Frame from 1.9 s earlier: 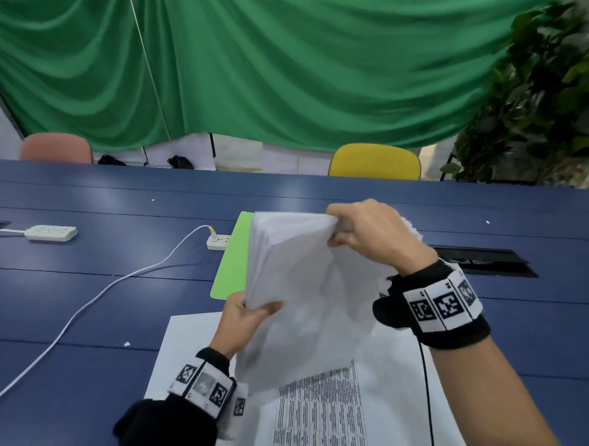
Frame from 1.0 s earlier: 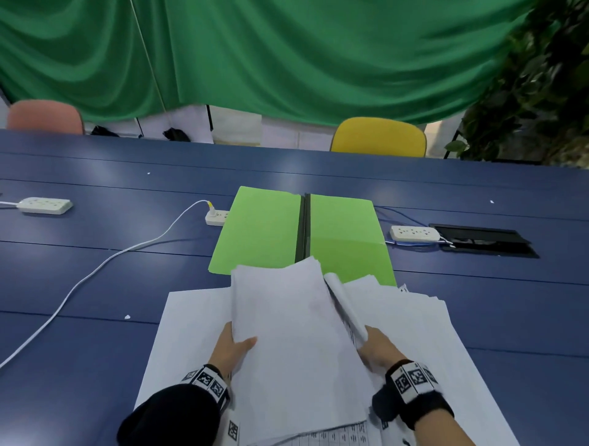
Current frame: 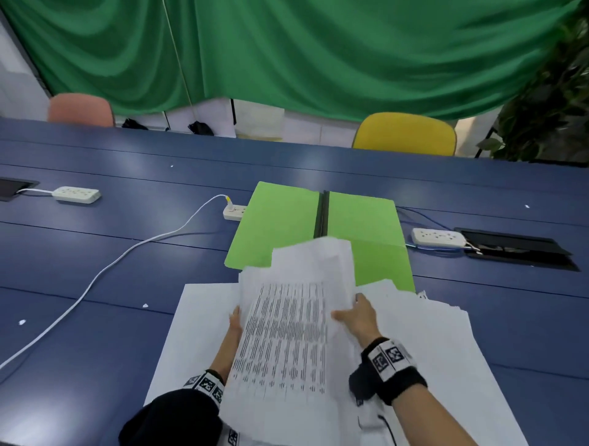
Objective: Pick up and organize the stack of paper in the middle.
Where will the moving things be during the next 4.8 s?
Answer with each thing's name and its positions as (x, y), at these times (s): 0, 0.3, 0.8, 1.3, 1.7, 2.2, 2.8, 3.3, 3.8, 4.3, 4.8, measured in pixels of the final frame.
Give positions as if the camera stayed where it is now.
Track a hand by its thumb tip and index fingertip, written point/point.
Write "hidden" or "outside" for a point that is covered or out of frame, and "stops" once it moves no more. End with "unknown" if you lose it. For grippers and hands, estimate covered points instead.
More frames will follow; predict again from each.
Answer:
stack of white paper: (253, 276) (253, 289) (304, 401) (288, 352) (292, 353) (297, 352) (318, 326) (348, 350) (351, 349) (368, 352) (394, 274)
sheet with printed table: (287, 338) (287, 343) (286, 369) hidden hidden hidden hidden hidden hidden hidden hidden
blank white sheet: (322, 257) (327, 270) (345, 248) (288, 352) hidden hidden hidden hidden hidden hidden hidden
left hand: (245, 309)/(252, 300) (259, 336)/(241, 309) (253, 332)/(237, 315) (250, 317)/(258, 317) (251, 318)/(258, 318) (259, 335)/(251, 322) (276, 312)/(274, 301) (310, 330)/(300, 323) (308, 337)/(308, 327) (330, 329)/(318, 317) (350, 258)/(337, 231)
right hand: (331, 312)/(343, 303) (362, 288)/(362, 290) (402, 252)/(402, 252) (315, 323)/(336, 307) (345, 323)/(366, 314) (395, 358)/(403, 349) (406, 355)/(409, 357) (387, 334)/(398, 335) (409, 347)/(400, 353) (396, 350)/(392, 348) (434, 290)/(436, 280)

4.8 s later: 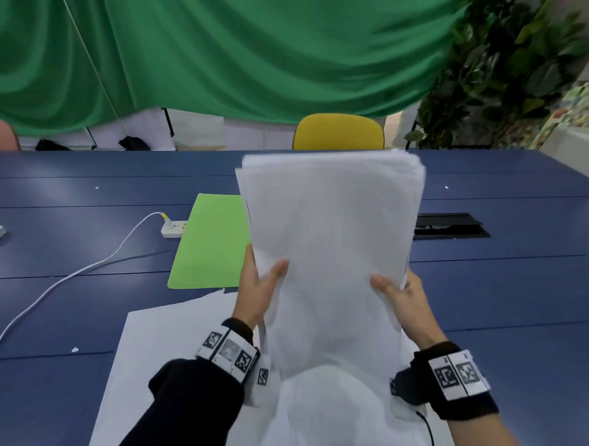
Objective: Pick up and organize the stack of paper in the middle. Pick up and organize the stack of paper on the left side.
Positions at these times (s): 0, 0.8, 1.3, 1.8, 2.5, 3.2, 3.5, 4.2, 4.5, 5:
stack of white paper: (329, 267) (319, 265) (315, 281) (320, 285) (221, 368) (220, 363) (226, 360) (231, 369) (209, 378) (191, 352)
loose pile of white sheets: (161, 349) (161, 349) (161, 349) (161, 349) (161, 349) (89, 360) (97, 351) (108, 377) (97, 346) outside
left hand: (287, 258)/(271, 234) (271, 259)/(258, 234) (273, 247)/(249, 225) (283, 294)/(271, 283) (185, 355)/(168, 363) (185, 357)/(161, 359) (189, 348)/(177, 355) (143, 364)/(145, 357) (134, 361)/(139, 371) (148, 330)/(149, 303)
right hand: (366, 276)/(368, 266) (354, 261)/(365, 246) (348, 255)/(364, 220) (343, 299)/(345, 294) (250, 354)/(259, 350) (255, 353)/(265, 347) (270, 348)/(279, 342) (270, 351)/(283, 336) (245, 350)/(255, 329) (219, 330)/(243, 318)

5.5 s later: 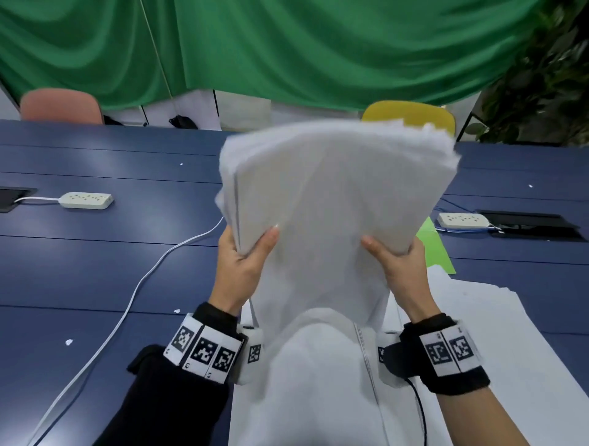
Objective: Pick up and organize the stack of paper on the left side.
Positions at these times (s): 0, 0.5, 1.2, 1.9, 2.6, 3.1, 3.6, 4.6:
stack of white paper: (327, 230) (327, 272) (327, 334) (328, 334) (328, 343) (328, 344) (328, 342) (295, 268)
loose pile of white sheets: (294, 395) (294, 395) (258, 352) (260, 348) (259, 345) (260, 346) (258, 349) hidden
left hand: (275, 231)/(272, 210) (281, 257)/(280, 250) (251, 333)/(246, 332) (246, 329)/(242, 320) (244, 328)/(251, 314) (247, 330)/(254, 321) (245, 329)/(243, 313) (252, 276)/(249, 252)
right hand: (361, 241)/(369, 227) (351, 275)/(360, 262) (356, 325)/(372, 326) (363, 323)/(367, 324) (362, 329)/(363, 328) (362, 328)/(364, 327) (363, 328)/(367, 327) (335, 270)/(328, 267)

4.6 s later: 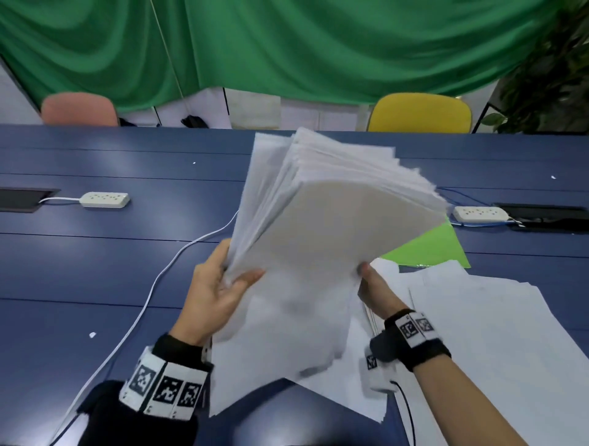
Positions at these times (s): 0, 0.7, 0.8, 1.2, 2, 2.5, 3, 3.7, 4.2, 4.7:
stack of white paper: (308, 262) (305, 282) (306, 285) (305, 330) (301, 280) (297, 206) (300, 269) (310, 240) (301, 271) (303, 274)
left hand: (267, 270)/(263, 246) (267, 266)/(258, 248) (271, 271)/(259, 254) (266, 319)/(263, 312) (264, 292)/(260, 265) (261, 243)/(244, 222) (247, 243)/(240, 212) (269, 245)/(264, 236) (265, 253)/(255, 243) (268, 261)/(256, 242)
right hand: (349, 265)/(341, 262) (346, 278)/(339, 273) (348, 289)/(340, 280) (343, 327)/(355, 326) (339, 292)/(347, 291) (334, 236)/(341, 223) (356, 239)/(344, 215) (341, 269)/(347, 256) (364, 282)/(348, 264) (381, 263)/(376, 262)

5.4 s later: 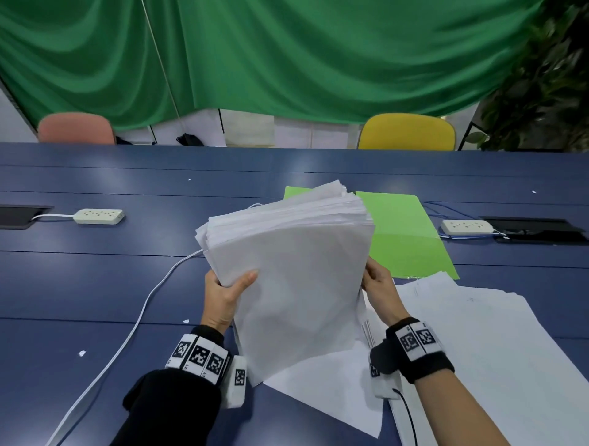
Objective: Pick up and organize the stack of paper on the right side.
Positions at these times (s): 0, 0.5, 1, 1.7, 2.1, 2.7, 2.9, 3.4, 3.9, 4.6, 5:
stack of white paper: (294, 280) (301, 287) (295, 286) (303, 284) (302, 283) (316, 262) (327, 309) (328, 327) (336, 312) (380, 304) (381, 309)
left hand: (261, 274)/(256, 259) (261, 258)/(237, 229) (248, 261)/(247, 255) (253, 252)/(225, 215) (268, 258)/(251, 241) (255, 283)/(255, 285) (221, 280)/(252, 291) (289, 335)/(279, 318) (284, 325)/(266, 298) (317, 312)/(310, 292) (308, 316)/(293, 291)
right hand: (355, 264)/(344, 257) (365, 279)/(347, 260) (327, 286)/(334, 269) (356, 270)/(350, 238) (344, 262)/(342, 232) (363, 231)/(368, 221) (380, 285)/(385, 290) (371, 331)/(376, 323) (396, 302)/(383, 302) (443, 289)/(433, 278) (443, 290)/(450, 262)

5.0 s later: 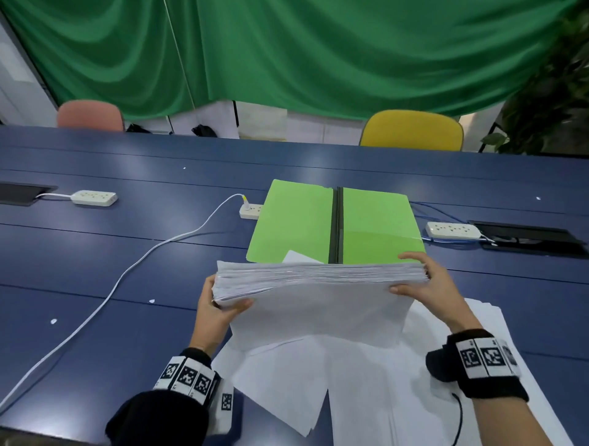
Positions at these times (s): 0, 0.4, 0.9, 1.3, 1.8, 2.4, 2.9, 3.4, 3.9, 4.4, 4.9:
stack of white paper: (320, 303) (305, 301) (327, 253) (326, 286) (327, 289) (326, 290) (329, 292) (325, 290) (326, 277) (321, 284) (321, 286)
left hand: (250, 304)/(235, 278) (255, 292)/(234, 274) (285, 243)/(258, 223) (280, 267)/(253, 230) (221, 246)/(247, 216) (234, 245)/(236, 237) (248, 250)/(251, 262) (236, 273)/(237, 235) (280, 248)/(267, 228) (274, 272)/(262, 244) (213, 262)/(228, 250)
right hand: (387, 290)/(396, 262) (306, 274)/(293, 265) (363, 263)/(369, 243) (378, 280)/(378, 245) (384, 272)/(379, 230) (371, 267)/(374, 243) (394, 276)/(386, 235) (374, 263)/(378, 240) (362, 244)/(373, 229) (368, 279)/(364, 244) (366, 256)/(368, 234)

